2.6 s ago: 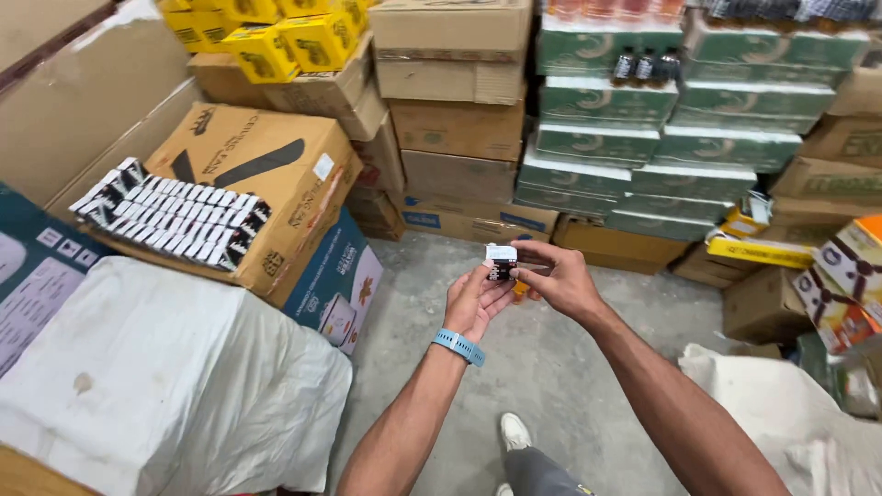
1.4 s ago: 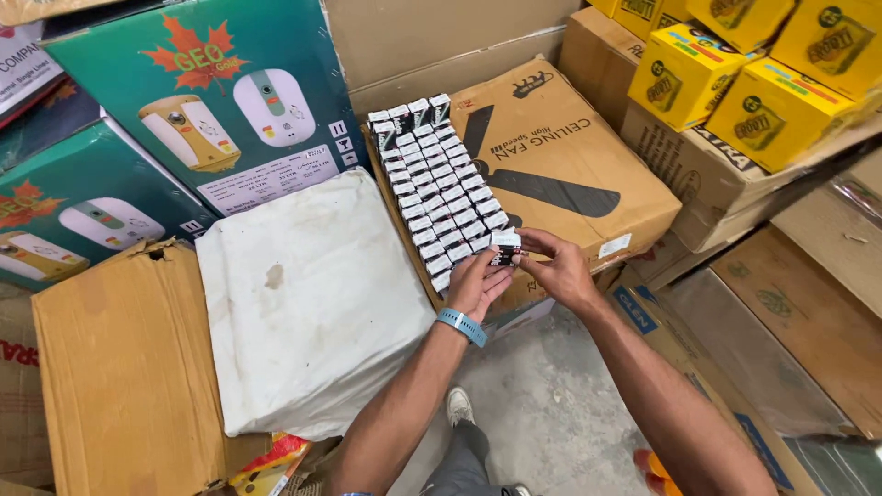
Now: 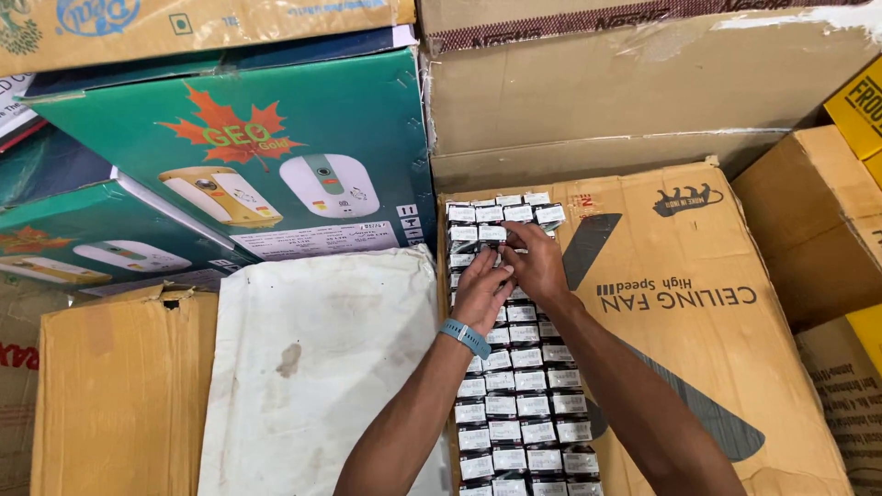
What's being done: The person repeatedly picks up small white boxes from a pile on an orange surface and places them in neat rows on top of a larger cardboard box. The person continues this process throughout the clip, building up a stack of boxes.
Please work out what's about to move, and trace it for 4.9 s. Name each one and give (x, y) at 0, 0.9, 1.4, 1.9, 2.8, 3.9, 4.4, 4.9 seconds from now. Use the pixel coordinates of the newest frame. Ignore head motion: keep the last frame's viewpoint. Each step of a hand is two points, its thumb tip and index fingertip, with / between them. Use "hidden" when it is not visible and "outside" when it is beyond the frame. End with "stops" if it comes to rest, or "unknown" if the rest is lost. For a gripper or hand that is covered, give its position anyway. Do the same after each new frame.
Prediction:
left hand: (512, 268)/(485, 249) (514, 276)/(488, 250) (520, 341)/(530, 275) (593, 449)/(626, 387) outside unknown
right hand: (504, 250)/(501, 225) (526, 264)/(523, 245) (572, 335)/(585, 286) outside/(712, 472) outside unknown

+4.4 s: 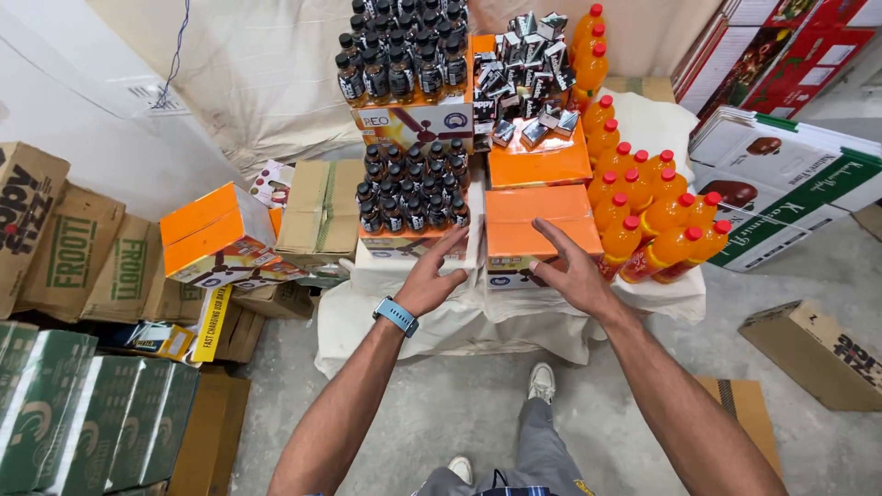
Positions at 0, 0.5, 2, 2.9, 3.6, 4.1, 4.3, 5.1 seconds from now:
small black-and-white Appy drink carton: hidden hidden (495, 109) (529, 118) (455, 175) (315, 355) (249, 483) outside
left hand: (464, 274)/(469, 229) (518, 212)/(508, 179) (515, 122)/(499, 120) (529, 154)/(511, 129) (476, 218)/(432, 186) (368, 383)/(298, 366) outside/(236, 493) outside
right hand: (530, 269)/(536, 219) (576, 197)/(575, 163) (499, 126)/(507, 118) (533, 130)/(535, 106) (464, 182)/(450, 156) (329, 351)/(298, 329) (268, 469)/(227, 453) outside

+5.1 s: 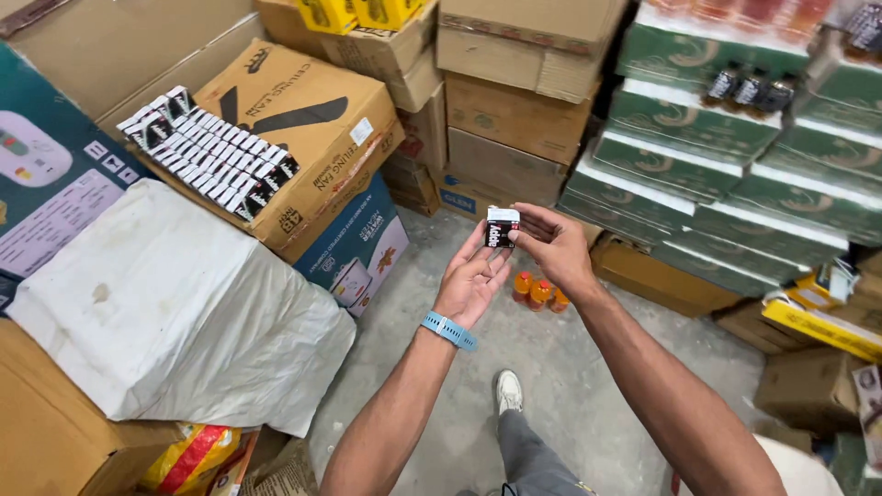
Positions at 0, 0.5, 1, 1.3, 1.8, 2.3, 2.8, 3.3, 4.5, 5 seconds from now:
small black-and-white Appy drink carton: (502, 227) (379, 145) (269, 139) (222, 136) (190, 125) (166, 116) (164, 116) (164, 116) hidden hidden
left hand: (493, 276)/(485, 221) (392, 186)/(367, 151) (289, 174)/(265, 155) (235, 165)/(216, 150) (199, 142)/(187, 139) (180, 125)/(172, 131) (186, 121)/(176, 122) (184, 116)/(182, 97) (432, 227)/(456, 201) (681, 421)/(746, 402)
right hand: (507, 237)/(516, 202) (390, 151)/(383, 124) (278, 142)/(265, 115) (233, 142)/(224, 119) (202, 132)/(192, 114) (182, 125)/(174, 110) (184, 110)/(178, 103) (214, 103)/(209, 88) (456, 235)/(476, 209) outside/(810, 470)

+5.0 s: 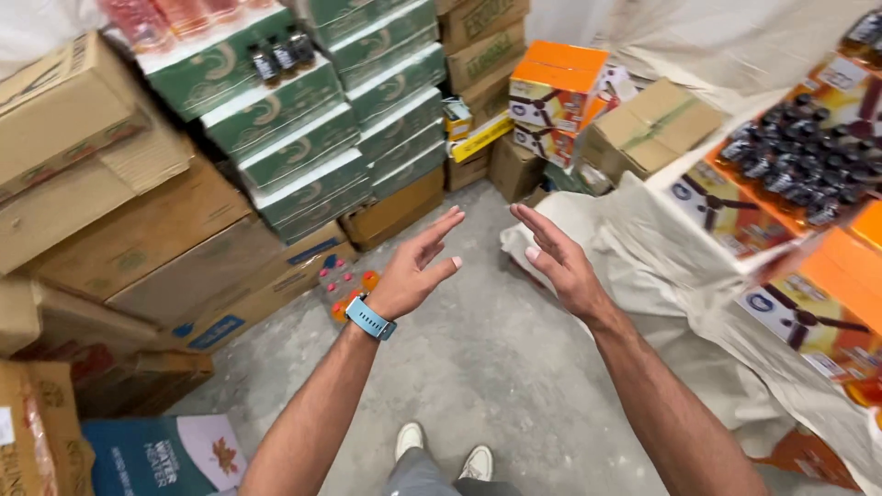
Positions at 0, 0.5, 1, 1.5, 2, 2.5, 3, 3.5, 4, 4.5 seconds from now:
left hand: (459, 262)/(464, 211) (703, 208)/(724, 165) (871, 188)/outside outside outside outside outside outside outside outside
right hand: (526, 252)/(519, 205) (800, 237)/(806, 196) outside outside outside outside outside outside outside outside

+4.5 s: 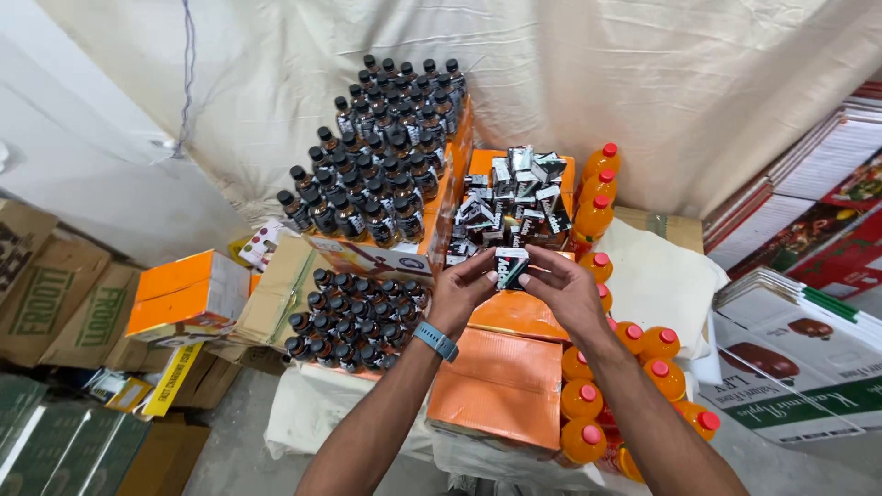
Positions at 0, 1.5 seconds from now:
small black-and-white Appy drink carton: (510, 269) outside
left hand: (500, 274)/(494, 248) outside
right hand: (517, 281)/(527, 242) outside

